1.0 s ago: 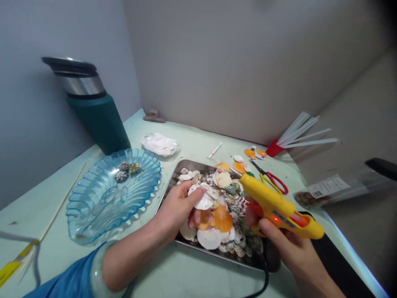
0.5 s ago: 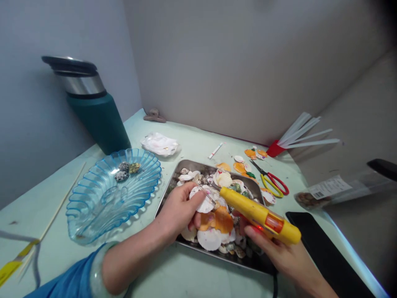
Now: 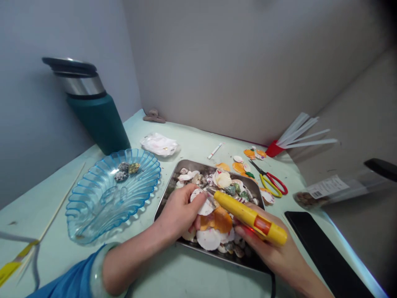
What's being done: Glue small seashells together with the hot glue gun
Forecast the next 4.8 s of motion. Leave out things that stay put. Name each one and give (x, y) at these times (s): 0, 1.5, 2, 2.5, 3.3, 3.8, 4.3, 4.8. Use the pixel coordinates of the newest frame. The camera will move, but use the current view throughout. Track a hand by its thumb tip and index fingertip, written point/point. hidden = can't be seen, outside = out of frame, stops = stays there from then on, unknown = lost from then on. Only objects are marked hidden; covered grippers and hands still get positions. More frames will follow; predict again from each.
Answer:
white seashell craft piece: (204, 202) (201, 201) (198, 195) (199, 197) (198, 196) (196, 195) (202, 200) (202, 200)
left hand: (209, 192)/(204, 205) (205, 194)/(201, 205) (202, 187)/(199, 198) (204, 188)/(201, 200) (203, 187)/(200, 198) (202, 186)/(199, 197) (207, 192)/(201, 205) (209, 192)/(202, 203)
right hand: (237, 228)/(237, 228) (237, 227)/(244, 232) (236, 226)/(244, 232) (236, 227)/(238, 226) (236, 226)/(237, 224) (236, 227)/(240, 229) (237, 226)/(240, 228) (237, 226)/(240, 225)

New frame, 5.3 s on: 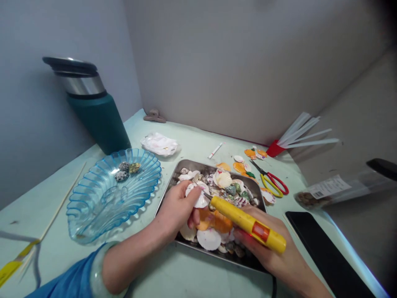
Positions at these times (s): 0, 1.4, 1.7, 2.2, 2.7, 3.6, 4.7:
yellow hot glue gun: (246, 223) (246, 217) stops
white seashell craft piece: (197, 195) (204, 201) (204, 200) (204, 201) (203, 200) (204, 199) (198, 195)
left hand: (203, 187)/(201, 195) (210, 195)/(207, 204) (209, 194)/(205, 204) (208, 194)/(205, 204) (208, 192)/(206, 199) (207, 197)/(206, 200) (205, 186)/(201, 198)

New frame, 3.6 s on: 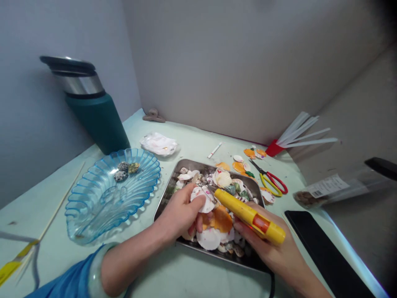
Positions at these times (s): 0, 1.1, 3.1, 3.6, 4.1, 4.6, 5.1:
left hand: (207, 196)/(206, 200) (205, 186)/(200, 197) unknown
right hand: (237, 225)/(238, 223) (235, 225)/(236, 223) (237, 226)/(242, 229) stops

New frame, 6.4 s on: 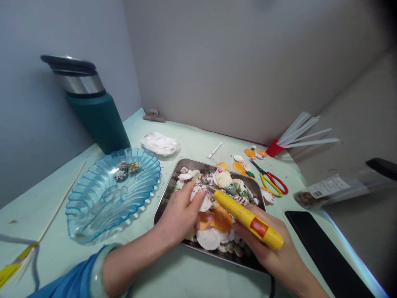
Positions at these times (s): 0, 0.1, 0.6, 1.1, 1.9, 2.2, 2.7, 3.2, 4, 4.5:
left hand: (207, 192)/(202, 202) (207, 191)/(202, 201) (202, 185)/(200, 198) (203, 186)/(200, 199) (208, 192)/(203, 202) stops
right hand: (237, 226)/(240, 228) (236, 226)/(240, 228) (236, 226)/(242, 231) (238, 227)/(244, 233) (236, 227)/(242, 233) (238, 227)/(242, 232) (237, 225)/(235, 219) stops

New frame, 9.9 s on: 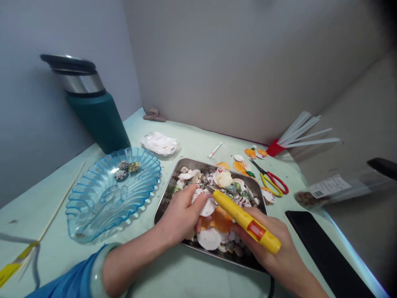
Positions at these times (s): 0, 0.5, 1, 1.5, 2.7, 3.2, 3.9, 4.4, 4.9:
white seashell craft piece: (204, 202) (203, 199) (201, 198) (201, 198) (201, 199) (202, 199) (200, 197) stops
left hand: (211, 194)/(203, 204) (209, 191)/(202, 203) (206, 188)/(201, 201) (205, 189)/(201, 202) (205, 190)/(200, 202) (206, 191)/(201, 203) (204, 188)/(201, 202) stops

